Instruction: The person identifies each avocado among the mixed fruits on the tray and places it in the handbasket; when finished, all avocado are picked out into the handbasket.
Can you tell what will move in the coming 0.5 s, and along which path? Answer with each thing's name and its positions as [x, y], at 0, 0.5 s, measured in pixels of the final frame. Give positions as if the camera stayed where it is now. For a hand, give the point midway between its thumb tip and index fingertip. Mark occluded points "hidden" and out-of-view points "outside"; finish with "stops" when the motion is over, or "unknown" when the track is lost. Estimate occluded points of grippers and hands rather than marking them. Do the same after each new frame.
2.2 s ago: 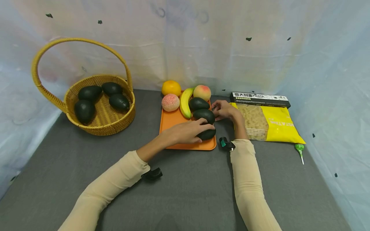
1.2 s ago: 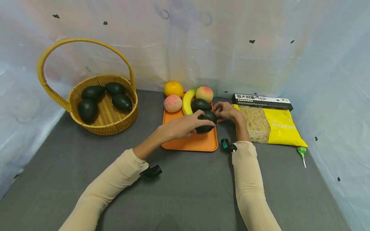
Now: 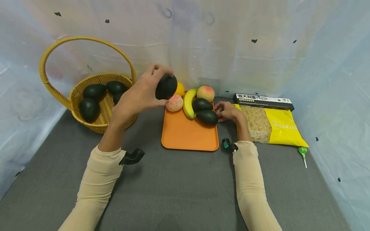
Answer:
dark green avocado: [166, 87] [135, 79]
left hand: [169, 87] [138, 78]

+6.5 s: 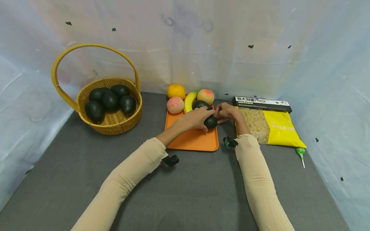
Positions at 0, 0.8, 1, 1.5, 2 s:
dark green avocado: [208, 121] [209, 112] [208, 109] [203, 101] [183, 83]
left hand: [210, 123] [211, 115] [210, 111] [203, 100] [183, 84]

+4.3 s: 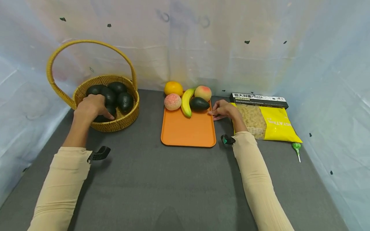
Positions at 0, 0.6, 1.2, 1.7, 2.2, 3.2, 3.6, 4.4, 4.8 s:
left hand: [105, 114] [105, 111] [120, 100] [151, 100] [180, 100] [202, 107] stops

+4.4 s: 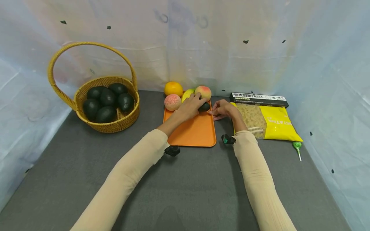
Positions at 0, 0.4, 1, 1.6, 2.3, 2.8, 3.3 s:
dark green avocado: [201, 106] [205, 106] [199, 98] [178, 94] [148, 93] [128, 97] [118, 112]
left hand: [201, 106] [204, 106] [198, 100] [176, 97] [147, 95] [125, 100] [120, 109]

